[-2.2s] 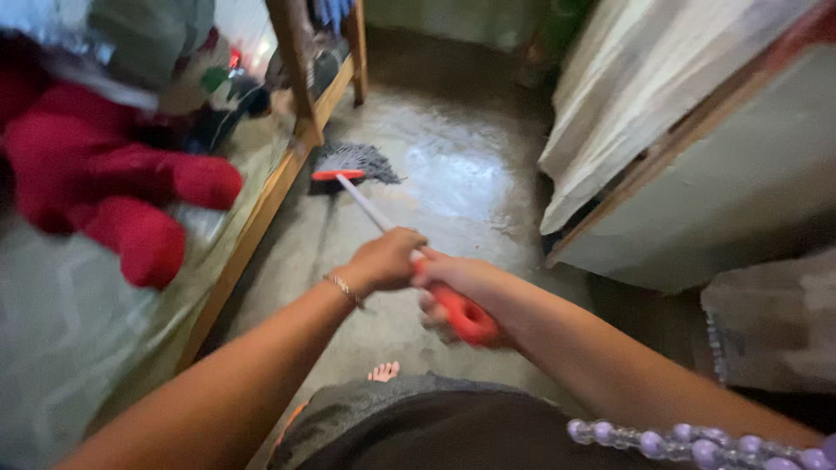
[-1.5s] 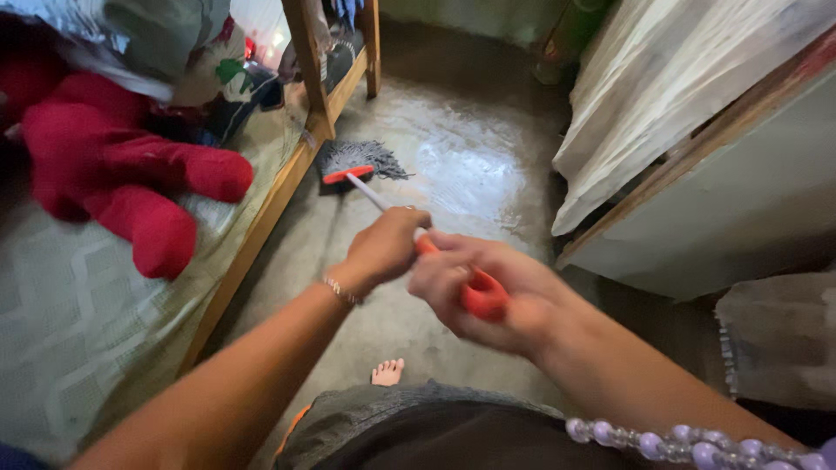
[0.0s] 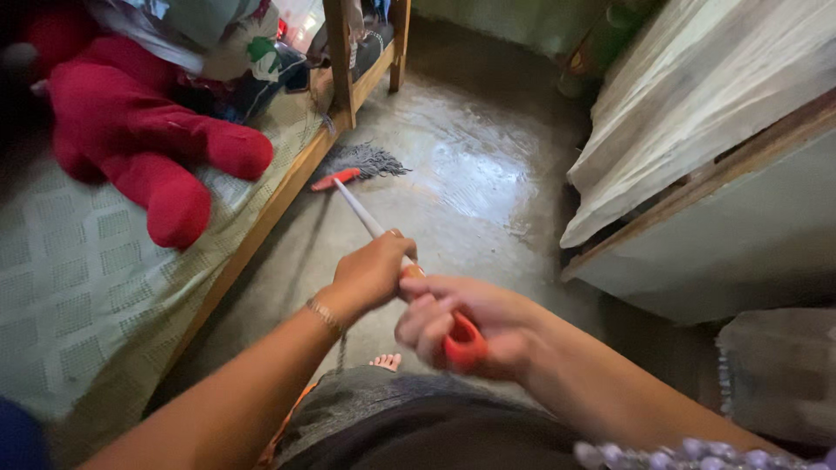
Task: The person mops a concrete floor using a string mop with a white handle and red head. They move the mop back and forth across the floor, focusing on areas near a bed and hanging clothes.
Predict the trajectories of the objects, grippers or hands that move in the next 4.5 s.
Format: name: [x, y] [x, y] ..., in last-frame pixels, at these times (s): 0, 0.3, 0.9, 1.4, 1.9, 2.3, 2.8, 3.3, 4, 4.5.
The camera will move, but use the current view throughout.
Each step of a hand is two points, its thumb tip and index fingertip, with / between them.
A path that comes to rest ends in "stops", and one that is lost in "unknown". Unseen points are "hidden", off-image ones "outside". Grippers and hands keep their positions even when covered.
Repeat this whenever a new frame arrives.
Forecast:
string mop with white handle and red head: [372, 227] [368, 211] [348, 226] [367, 223] [393, 229] [394, 219] [374, 224] [394, 243] [387, 250] [380, 233]
left hand: [412, 276]/[412, 264] [409, 253]/[409, 244] [391, 264]/[388, 256] [420, 256]/[414, 248] [457, 260]/[443, 247] [451, 254]/[435, 242] [432, 234]/[417, 232] [450, 265]/[445, 259] [431, 282]/[428, 267] [440, 246]/[433, 239]
right hand: [410, 281]/[424, 285] [402, 251]/[399, 274] [386, 269]/[384, 294] [420, 256]/[433, 267] [504, 254]/[486, 263] [484, 250]/[490, 264] [448, 220]/[436, 229] [494, 263]/[498, 277] [450, 289]/[445, 297] [475, 243]/[461, 252]

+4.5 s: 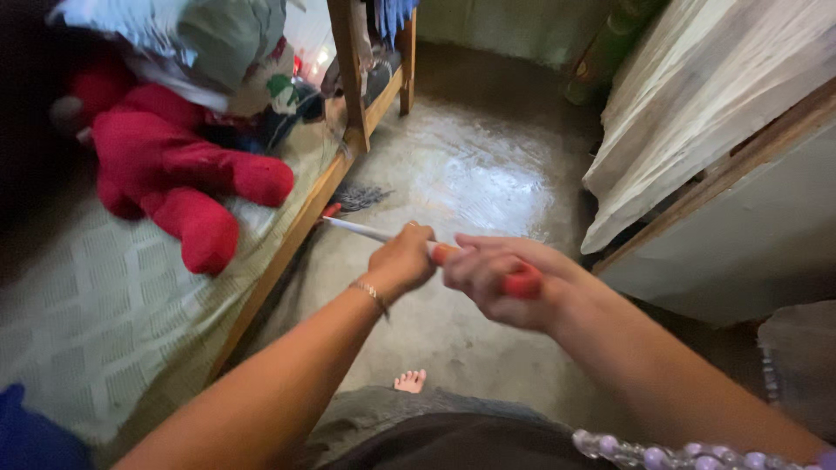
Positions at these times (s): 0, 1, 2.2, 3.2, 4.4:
string mop with white handle and red head: [379, 235] [390, 252] [396, 263] [380, 278] [420, 307]
left hand: [439, 248]/[433, 243] [457, 290]/[443, 278] [463, 298]/[446, 284] [437, 311]/[430, 293] [468, 374]/[463, 352]
right hand: [462, 237]/[448, 244] [501, 269]/[502, 283] [504, 282]/[514, 298] [455, 316]/[441, 324] [544, 429]/[535, 446]

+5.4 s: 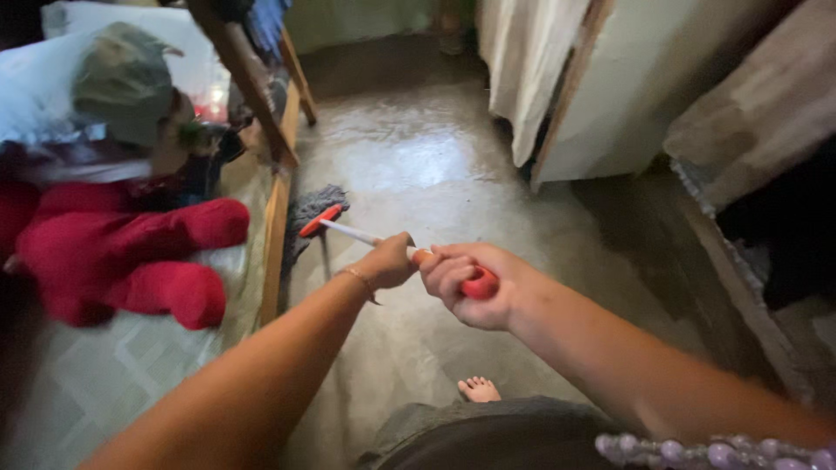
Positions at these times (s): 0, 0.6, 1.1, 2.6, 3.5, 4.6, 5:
string mop with white handle and red head: [367, 238] [384, 231] [388, 216] [398, 212] [385, 202] [416, 207] [408, 206]
left hand: [433, 260]/[419, 250] [452, 255]/[435, 245] [452, 233]/[436, 224] [463, 244]/[447, 235] [443, 233]/[428, 228] [484, 265]/[463, 246] [472, 264]/[454, 243]
right hand: [437, 243]/[426, 249] [460, 234]/[447, 241] [465, 213]/[452, 217] [474, 229]/[464, 236] [455, 212]/[457, 216] [516, 236]/[512, 243] [493, 236]/[488, 246]

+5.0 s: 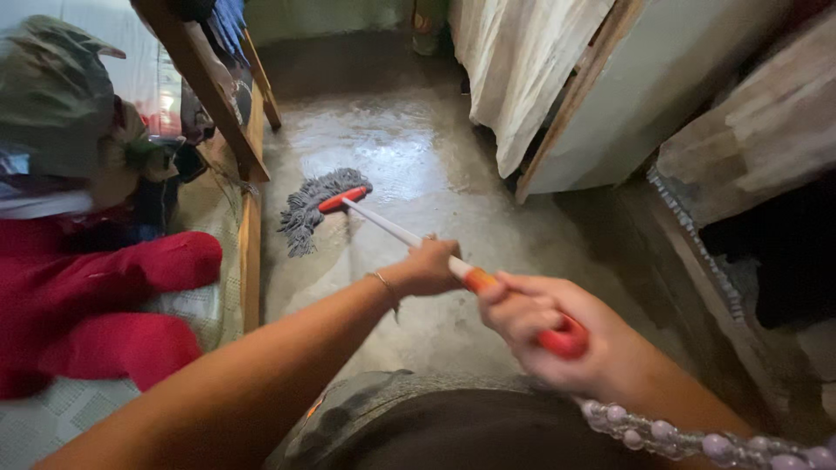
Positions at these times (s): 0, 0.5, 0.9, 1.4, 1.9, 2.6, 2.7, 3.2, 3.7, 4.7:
string mop with white handle and red head: [408, 238] [429, 248] [470, 251] [433, 242] [431, 242] [455, 250] [462, 253] [467, 246] [484, 268] [513, 254]
left hand: [477, 291]/[455, 267] [509, 311]/[485, 288] [537, 318]/[514, 293] [481, 296]/[467, 269] [482, 303]/[465, 281] [496, 313]/[478, 289] [508, 318]/[490, 292] [512, 310]/[492, 285] [534, 338]/[515, 313] [558, 313]/[539, 291]
right hand: [507, 274]/[505, 288] [558, 304]/[559, 314] [640, 321]/[626, 327] [525, 283]/[514, 292] [510, 298]/[504, 309] [533, 301]/[520, 315] [550, 310]/[531, 321] [558, 297]/[538, 296] [608, 351]/[584, 340] [658, 300]/[640, 318]

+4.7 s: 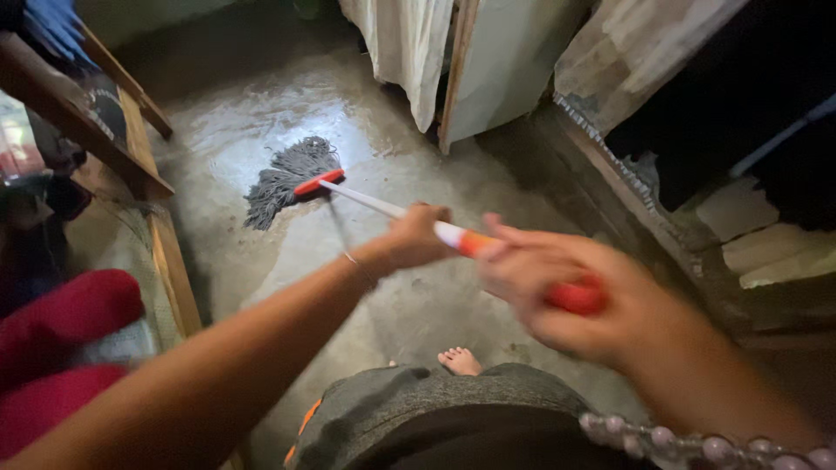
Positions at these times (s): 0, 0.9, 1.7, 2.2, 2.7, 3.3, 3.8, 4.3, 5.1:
string mop with white handle and red head: [396, 211] [423, 219] [402, 197] [431, 215] [454, 227] [447, 220] [425, 196] [405, 187] [454, 186]
left hand: [463, 257]/[444, 240] [500, 270]/[476, 253] [455, 245]/[439, 227] [497, 264]/[474, 250] [529, 286]/[509, 266] [516, 274]/[493, 254] [482, 239]/[465, 226] [458, 217]/[442, 206] [503, 227]/[485, 208]
right hand: [512, 223]/[498, 244] [562, 255]/[539, 259] [490, 234]/[474, 237] [549, 260]/[546, 275] [605, 277]/[598, 294] [594, 274]/[570, 284] [538, 208]/[545, 226] [511, 203]/[489, 222] [582, 217]/[575, 194]

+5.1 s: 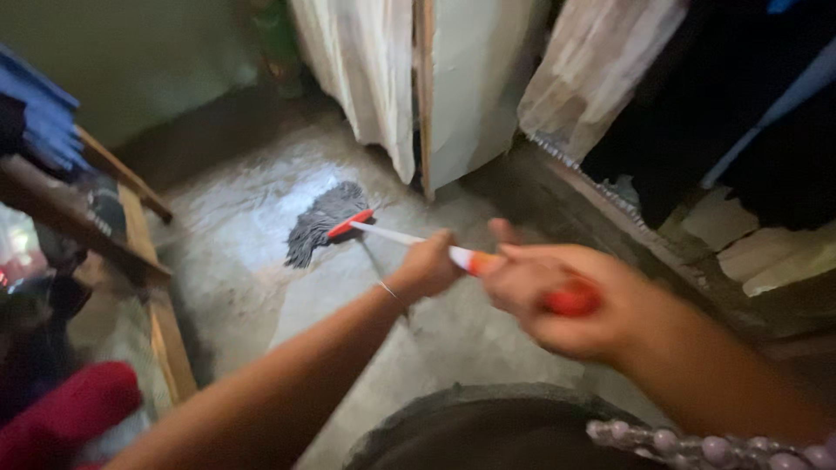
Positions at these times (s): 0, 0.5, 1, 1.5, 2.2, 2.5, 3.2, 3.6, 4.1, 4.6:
string mop with white handle and red head: [410, 240] [386, 254] [388, 264] [427, 260] [427, 264] [434, 261] [451, 271] [428, 251] [445, 267] [473, 272]
left hand: [469, 270]/[451, 254] [444, 294]/[426, 274] [440, 305]/[427, 287] [485, 302]/[468, 283] [490, 316]/[468, 294] [496, 311]/[474, 289] [511, 323]/[492, 295] [479, 296]/[464, 273] [498, 323]/[479, 298] [525, 325]/[528, 310]
right hand: [514, 252]/[505, 232] [450, 270]/[429, 284] [466, 296]/[452, 300] [549, 299]/[529, 295] [518, 302]/[498, 302] [544, 298]/[520, 291] [592, 324]/[572, 340] [515, 286]/[500, 292] [552, 319]/[535, 326] [619, 330]/[609, 344]

